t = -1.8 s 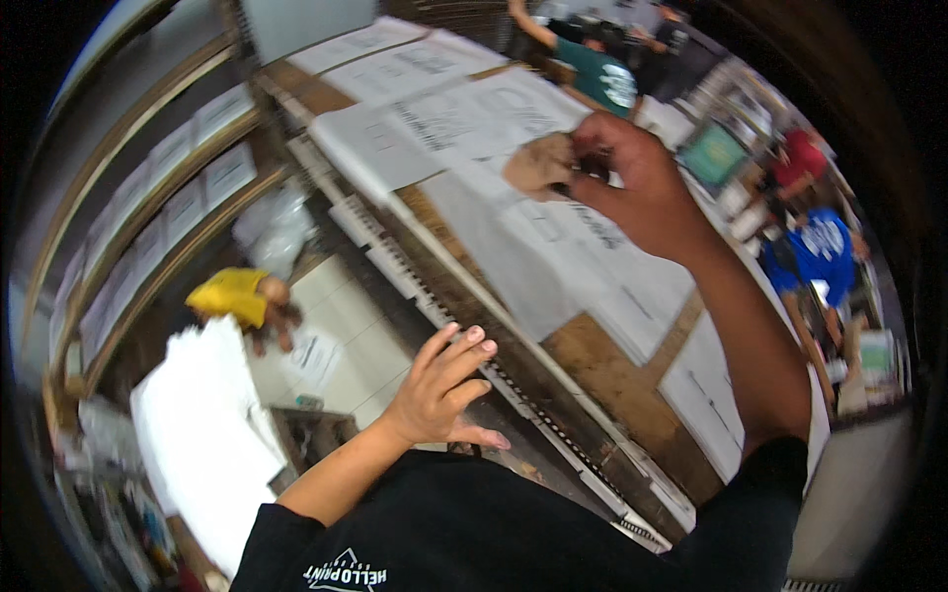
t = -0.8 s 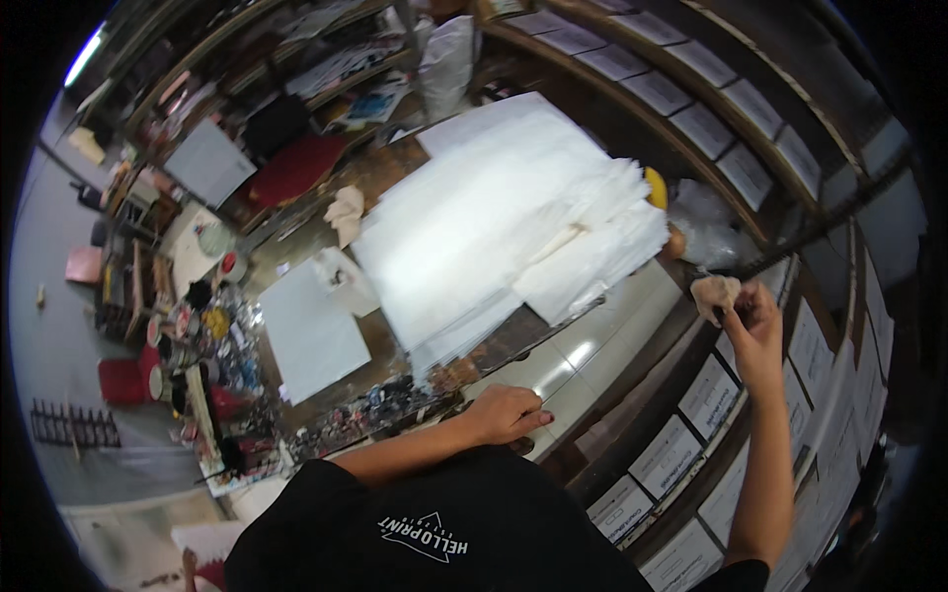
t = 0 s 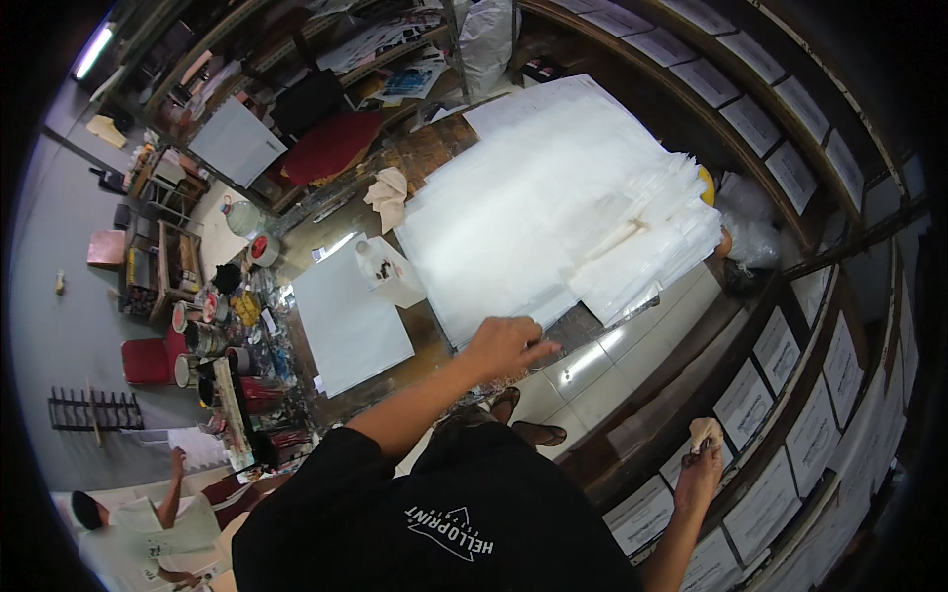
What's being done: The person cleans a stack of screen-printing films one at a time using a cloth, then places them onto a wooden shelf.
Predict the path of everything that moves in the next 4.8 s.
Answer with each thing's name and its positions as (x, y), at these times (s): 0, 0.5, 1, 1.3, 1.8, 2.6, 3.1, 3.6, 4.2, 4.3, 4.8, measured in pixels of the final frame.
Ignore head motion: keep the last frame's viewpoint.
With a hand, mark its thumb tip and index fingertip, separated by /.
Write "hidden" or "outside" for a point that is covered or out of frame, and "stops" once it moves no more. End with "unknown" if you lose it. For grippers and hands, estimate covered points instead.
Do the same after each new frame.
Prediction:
tan ink-stained cloth: (705, 435) (662, 462) (635, 510) (605, 537) (614, 534) (655, 530) (684, 569) (672, 577) (618, 577) (605, 574) (620, 535)
cream rag: (387, 195) (387, 195) hidden hidden hidden hidden (718, 308) (663, 512) (656, 529) (660, 522) (639, 471)
left hand: (555, 347)/(527, 344) (544, 282)/(517, 288) (434, 141)/(406, 146) (463, 153)/(438, 150) (490, 165)/(471, 159) (438, 94)/(424, 86) (658, 248)/(671, 234) (656, 500)/(663, 490) (656, 526)/(662, 514) (664, 527)/(665, 514) (649, 457)/(648, 462)
right hand: (705, 444)/(708, 432) (661, 474)/(665, 468) (632, 519)/(635, 514) (603, 543)/(604, 541) (612, 539)/(612, 539) (649, 539)/(655, 535) (679, 578)/(688, 567) (666, 589)/(679, 570) outside/(642, 532) outside/(643, 530) (623, 549)/(675, 505)

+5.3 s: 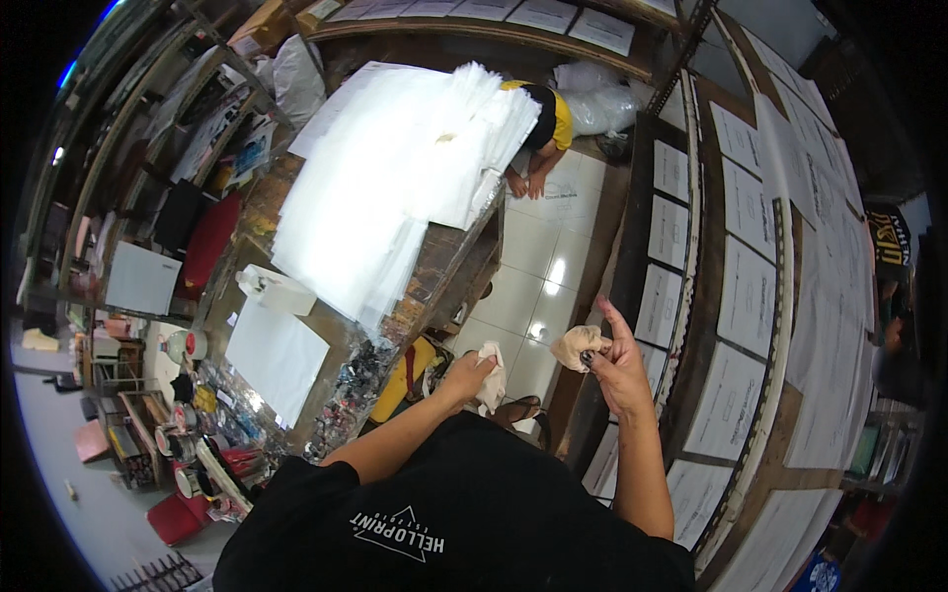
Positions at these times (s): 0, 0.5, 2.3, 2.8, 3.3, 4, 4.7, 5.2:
tan ink-stained cloth: (578, 348) (535, 315) (621, 282) (609, 285) (635, 318) (666, 412) (664, 404) (668, 402)
cream rag: (489, 376) (473, 374) (526, 384) (511, 384) (499, 371) (587, 350) (781, 240) hidden
left hand: (495, 358)/(495, 366) (477, 359)/(472, 363) (540, 366)/(540, 373) (523, 366)/(525, 373) (510, 357)/(512, 365) (608, 309)/(604, 331) (805, 253)/(794, 236) (800, 236)/(790, 214)
right hand: (585, 359)/(603, 301) (541, 321)/(543, 277) (636, 297)/(632, 294) (626, 302)/(620, 292) (643, 337)/(643, 331) (670, 420)/(672, 418) (665, 414)/(669, 408) (670, 411)/(669, 418)

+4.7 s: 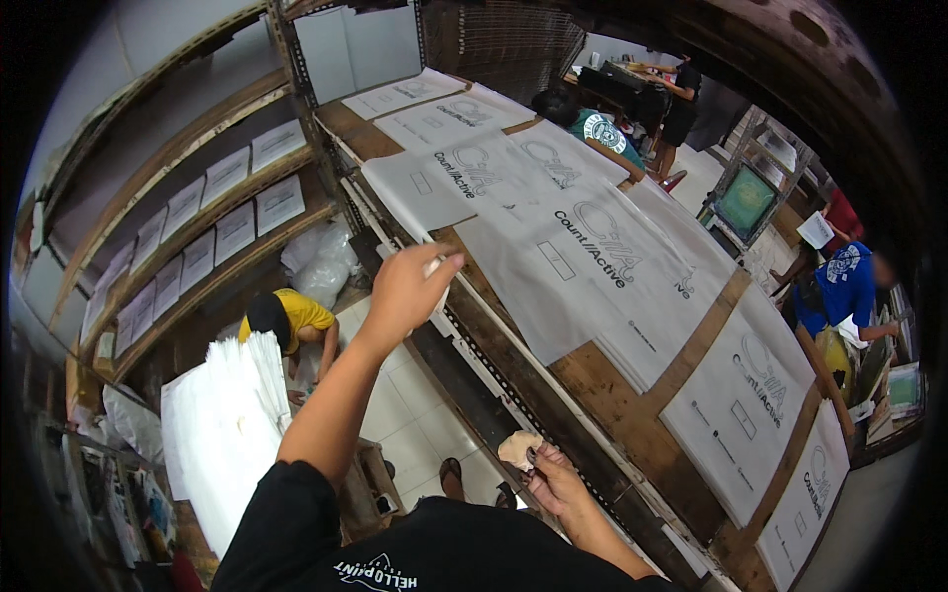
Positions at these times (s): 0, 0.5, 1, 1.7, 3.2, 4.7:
tan ink-stained cloth: (520, 450) (521, 445) (525, 447) (532, 456) (551, 456) (532, 449)
cream rag: (436, 281) hidden hidden hidden hidden (370, 198)
translucent Count//Active printed film: (575, 252) (575, 252) (575, 252) (577, 254) (566, 220) (507, 169)
left hand: (460, 263)/(448, 256) (467, 234)/(448, 228) (466, 237)/(449, 229) (463, 231)/(454, 228) (524, 151)/(523, 153) (392, 162)/(387, 162)
right hand: (530, 453)/(527, 447) (530, 448)/(535, 452) (537, 449)/(535, 446) (544, 458)/(549, 461) (564, 463)/(564, 457) (548, 458)/(550, 452)

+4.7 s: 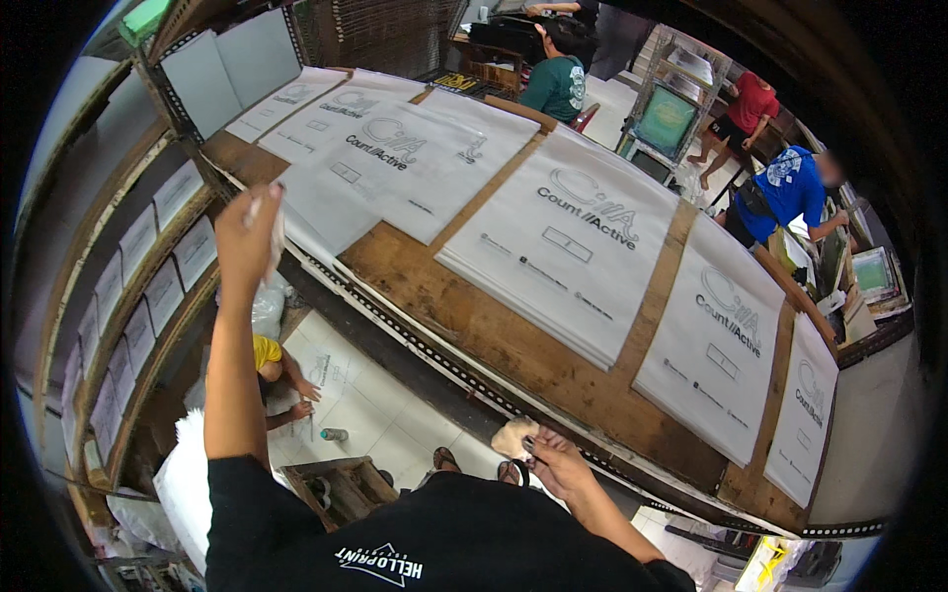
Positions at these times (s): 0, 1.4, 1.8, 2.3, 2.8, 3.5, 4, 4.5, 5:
tan ink-stained cloth: (514, 438) (569, 525) (566, 529) (570, 528) (577, 518) (560, 511) (571, 514) (527, 481) (437, 503)
cream rag: (271, 234) (466, 272) (467, 262) (469, 251) hidden hidden (480, 411) (442, 541) (399, 578)
translucent Count//Active film with footer: (575, 229) (573, 227) (581, 224) (576, 226) (578, 237) (551, 264) stops
left hand: (282, 188)/(278, 188) (518, 314)/(535, 298) (539, 283)/(545, 272) (541, 295)/(533, 287) (555, 283)/(537, 264) (522, 405)/(507, 350) (520, 420)/(500, 365) (412, 510)/(428, 521) (373, 570)/(374, 563)
right hand: (532, 443)/(533, 437) (581, 528)/(587, 517) (579, 532)/(585, 521) (585, 531)/(593, 517) (588, 523)/(600, 508) (578, 514)/(585, 497) (587, 516)/(592, 499) (543, 481)/(542, 465) (446, 502)/(443, 491)

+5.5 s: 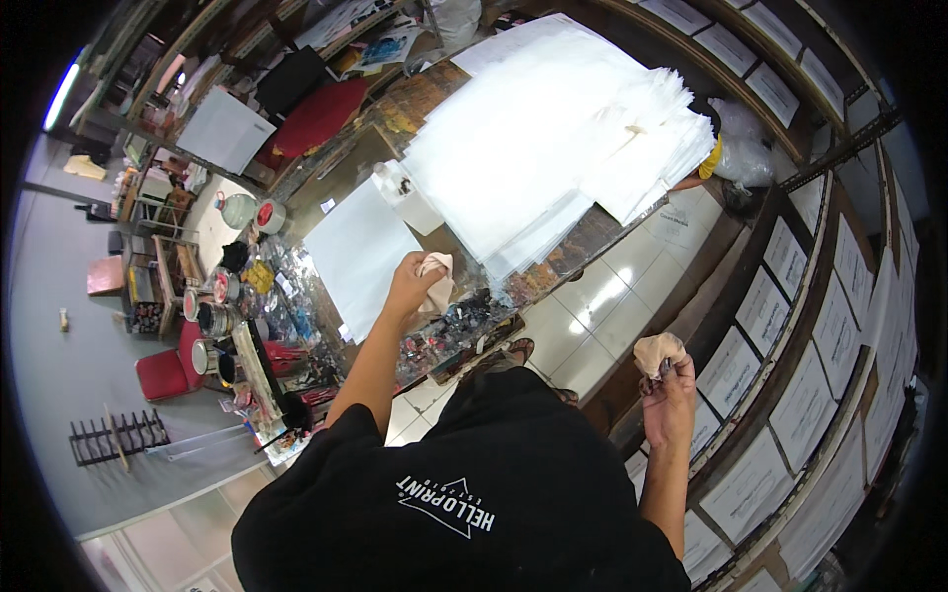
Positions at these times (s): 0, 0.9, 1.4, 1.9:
tan ink-stained cloth: (658, 354) (674, 387) (699, 401) (726, 420)
white plastic bottle: (407, 197) (400, 194) (391, 196) (449, 146)
left hand: (443, 271)/(436, 257) (418, 210)/(376, 180) (395, 185)/(360, 203) (416, 138)/(378, 123)
right hand: (669, 363)/(672, 351) (684, 402)/(689, 389) (700, 416)/(706, 417) (723, 433)/(733, 430)

